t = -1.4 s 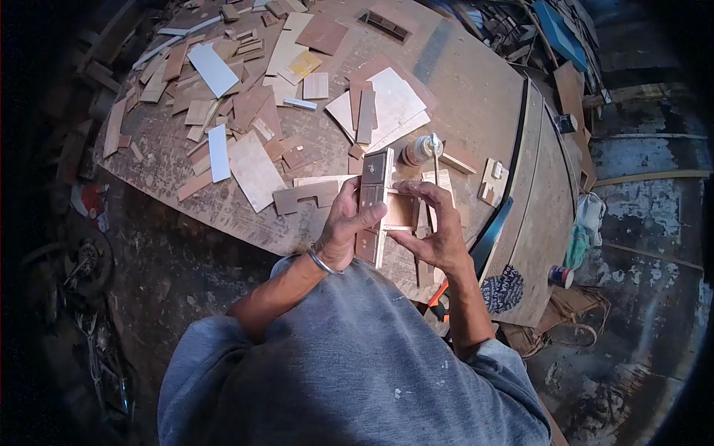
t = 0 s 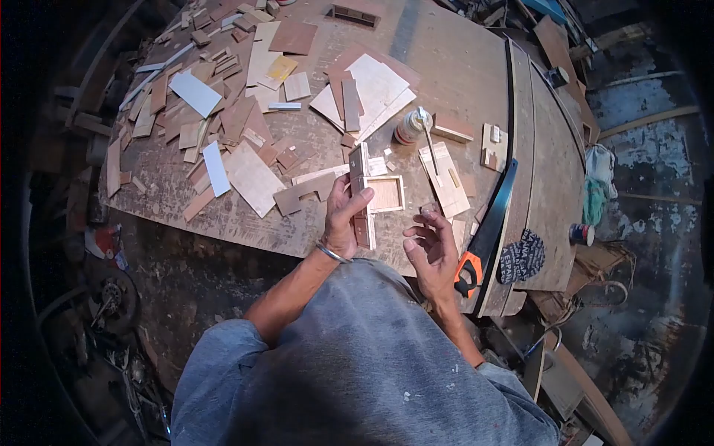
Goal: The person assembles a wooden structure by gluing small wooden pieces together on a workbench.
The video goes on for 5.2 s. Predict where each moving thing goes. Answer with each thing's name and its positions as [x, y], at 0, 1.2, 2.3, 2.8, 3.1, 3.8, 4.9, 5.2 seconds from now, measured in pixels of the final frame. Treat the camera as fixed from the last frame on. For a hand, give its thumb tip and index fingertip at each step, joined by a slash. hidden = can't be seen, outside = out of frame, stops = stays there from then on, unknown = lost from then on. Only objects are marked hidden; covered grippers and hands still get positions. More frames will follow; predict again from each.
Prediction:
miniature wooden drawer-front assembly with small box frame: [369, 195] [403, 242] [359, 230] [357, 230] [357, 230] [359, 226] [354, 216] [358, 214]
left hand: [370, 191]/[364, 174] [416, 250]/[394, 208] [358, 228]/[354, 197] [355, 227]/[355, 199] [354, 224]/[356, 194] [332, 207]/[356, 196] [339, 204]/[358, 192] [345, 220]/[360, 187]
right hand: [404, 243]/[423, 213] [438, 232]/[447, 173] [375, 254]/[376, 206] [374, 253]/[372, 206] [373, 253]/[371, 205] [376, 250]/[375, 199] [370, 241]/[373, 186] [377, 239]/[386, 181]

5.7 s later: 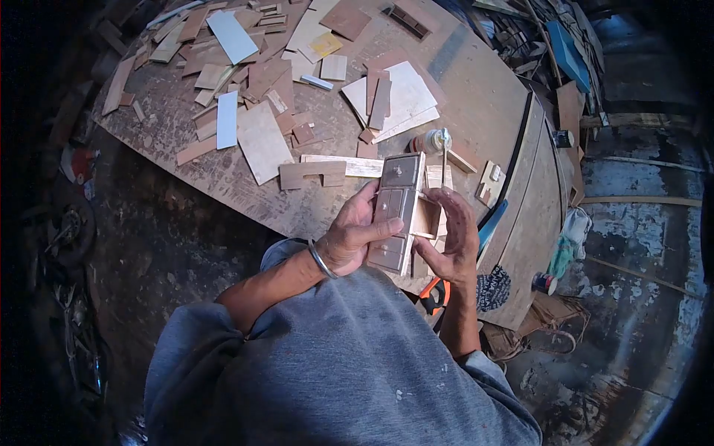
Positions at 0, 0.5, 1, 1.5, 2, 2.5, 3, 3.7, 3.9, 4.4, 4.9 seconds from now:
miniature wooden drawer-front assembly with small box frame: [399, 212] [399, 214] [398, 219] [399, 218] [402, 215] [400, 217] [392, 217] [389, 213] [387, 210] [390, 212] [379, 199]
left hand: [402, 223]/[403, 181] [406, 234]/[400, 175] [407, 240]/[402, 181] [407, 239]/[404, 182] [408, 233]/[405, 182] [398, 217]/[403, 185] [402, 218]/[393, 183] [391, 205]/[395, 188] [388, 201]/[395, 187] [389, 198]/[397, 189] [374, 186]/[384, 181]
right hand: [410, 242]/[442, 188] [413, 242]/[442, 193] [412, 247]/[440, 205] [413, 248]/[440, 206] [414, 244]/[445, 194] [416, 247]/[442, 192] [406, 247]/[427, 197] [395, 246]/[415, 193] [394, 244]/[417, 183] [396, 243]/[423, 183] [425, 251]/[469, 186]

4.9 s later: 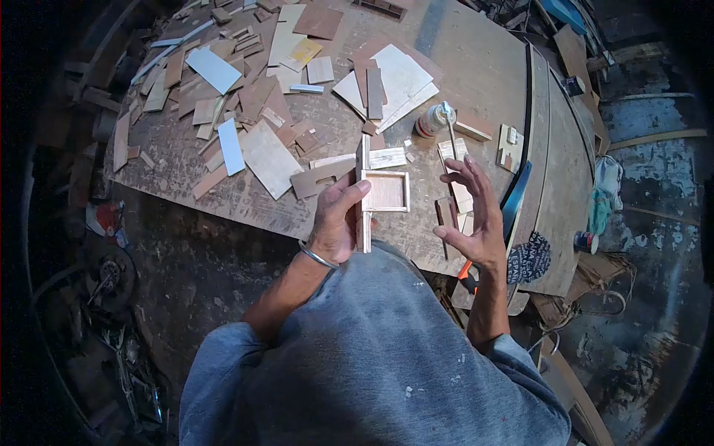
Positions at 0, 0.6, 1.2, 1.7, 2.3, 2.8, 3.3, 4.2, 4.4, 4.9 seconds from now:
miniature wooden drawer-front assembly with small box frame: [374, 192] [334, 148] [273, 128] [285, 129] [300, 127] [296, 126] stops
brown plywood panel with rectangular notch: [321, 174] [321, 174] [322, 163] [340, 152] [315, 113] [310, 117] [305, 120] stops
left hand: [363, 181]/[378, 172] [323, 134]/[340, 140] [265, 119]/[276, 121] [278, 121]/[292, 117] [294, 119]/[309, 110] [290, 118]/[306, 110] stops
right hand: [432, 235]/[465, 157] [400, 207]/[430, 150] [351, 173]/[360, 169] [357, 167]/[360, 152] [328, 124]/[342, 116] [323, 126]/[344, 113] [318, 131]/[347, 110] stops

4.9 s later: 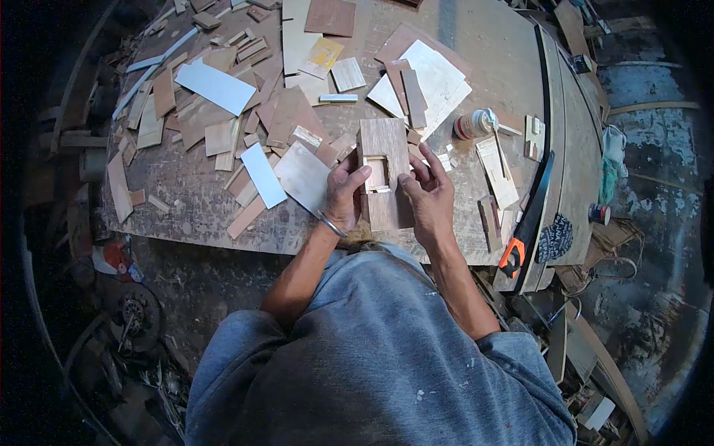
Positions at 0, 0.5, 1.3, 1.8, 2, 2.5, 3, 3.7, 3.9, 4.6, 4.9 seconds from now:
miniature wooden drawer-front assembly with small box frame: [371, 174] [371, 174] [356, 161] [405, 168] [437, 195] [460, 209] [461, 204] [457, 204] [458, 196] [454, 167] [451, 167]
brown plywood panel with rectangular notch: [395, 174] [395, 173] [383, 158] [427, 174] [458, 203] [484, 219] [486, 214] [485, 211] [485, 198] [487, 172] [485, 170]
left hand: [368, 167]/[375, 148] [369, 168]/[376, 150] [355, 153]/[366, 142] [404, 159]/[416, 156] [440, 189]/[447, 178] [465, 202]/[466, 194] [468, 193]/[470, 186] [465, 196]/[470, 184] [463, 191]/[464, 176] [463, 168]/[456, 149] [461, 166]/[455, 147]
right hand: [402, 177]/[419, 147] [401, 178]/[419, 147] [440, 187]/[439, 195] [482, 169]/[485, 149] [484, 179]/[492, 132] [486, 204]/[486, 148] [485, 196]/[484, 137] [486, 195]/[485, 134] [509, 168]/[523, 135] [467, 225]/[510, 188] [464, 227]/[507, 191]

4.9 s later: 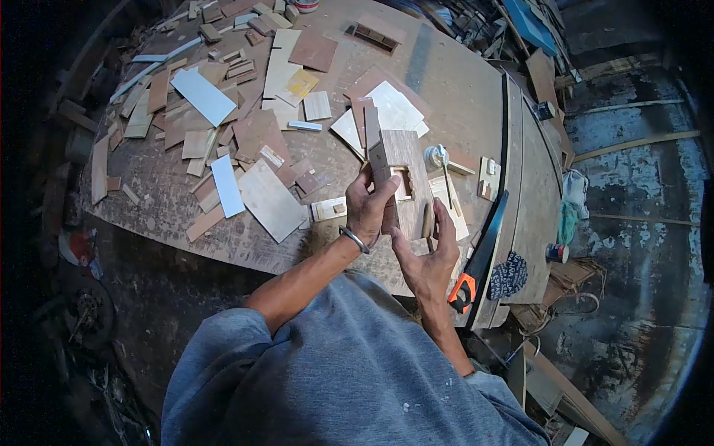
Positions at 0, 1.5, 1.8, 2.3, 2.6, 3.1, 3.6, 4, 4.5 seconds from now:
miniature wooden drawer-front assembly with small box frame: [387, 181] [396, 197] [399, 201] [393, 208] [384, 214] [372, 233] [393, 244] [406, 239] [412, 238]
brown plywood panel with rectangular notch: [417, 183] [416, 204] [419, 208] [410, 213] [401, 219] [389, 236] [406, 246] [420, 245] [424, 240]
left hand: [395, 178]/[393, 165] [399, 191]/[406, 180] [393, 186]/[405, 183] [390, 182]/[399, 184] [382, 187]/[390, 193] [369, 208]/[375, 214] [390, 234]/[393, 230] [411, 250]/[386, 218] [418, 238]/[411, 227]
right hand: [395, 234]/[438, 202] [430, 207]/[432, 190] [432, 211]/[434, 195] [420, 215]/[424, 201] [409, 223]/[413, 210] [398, 237]/[398, 226] [413, 248]/[413, 234] [430, 249]/[427, 232] [433, 244]/[429, 224]

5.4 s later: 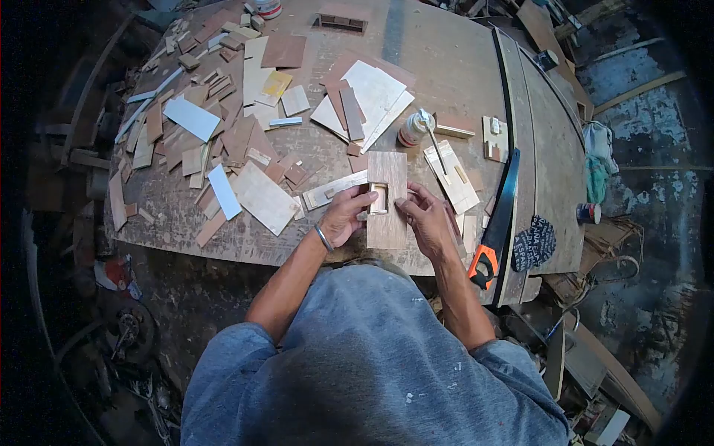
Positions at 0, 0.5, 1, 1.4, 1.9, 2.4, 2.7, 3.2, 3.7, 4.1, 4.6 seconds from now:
miniature wooden drawer-front assembly with small box frame: [376, 198] [369, 183] [364, 178] [366, 181] [369, 176] [368, 168] [375, 171] [371, 171] [354, 170] [372, 152] [420, 159]
brown plywood panel with rectangular notch: [394, 200] [388, 184] [384, 176] [383, 177] [387, 171] [454, 166] [421, 172] [396, 165] [411, 212] [414, 207] [414, 207]
left hand: [376, 195]/[382, 188] [368, 180]/[374, 174] [362, 174]/[373, 168] [362, 177]/[367, 169] [368, 172]/[367, 160] [360, 167]/[362, 159] [369, 168]/[369, 161] [368, 166]/[369, 159] [346, 169]/[347, 162] [364, 148]/[365, 144] [414, 151]/[420, 151]
right hand: [398, 202]/[401, 184] [402, 187]/[410, 169] [398, 189]/[407, 174] [382, 194]/[411, 172] [385, 185]/[412, 162] [449, 183]/[473, 172] [419, 190]/[445, 172] [396, 181]/[422, 157] [410, 221]/[420, 213] [430, 127]/[436, 113] [433, 131]/[437, 107]

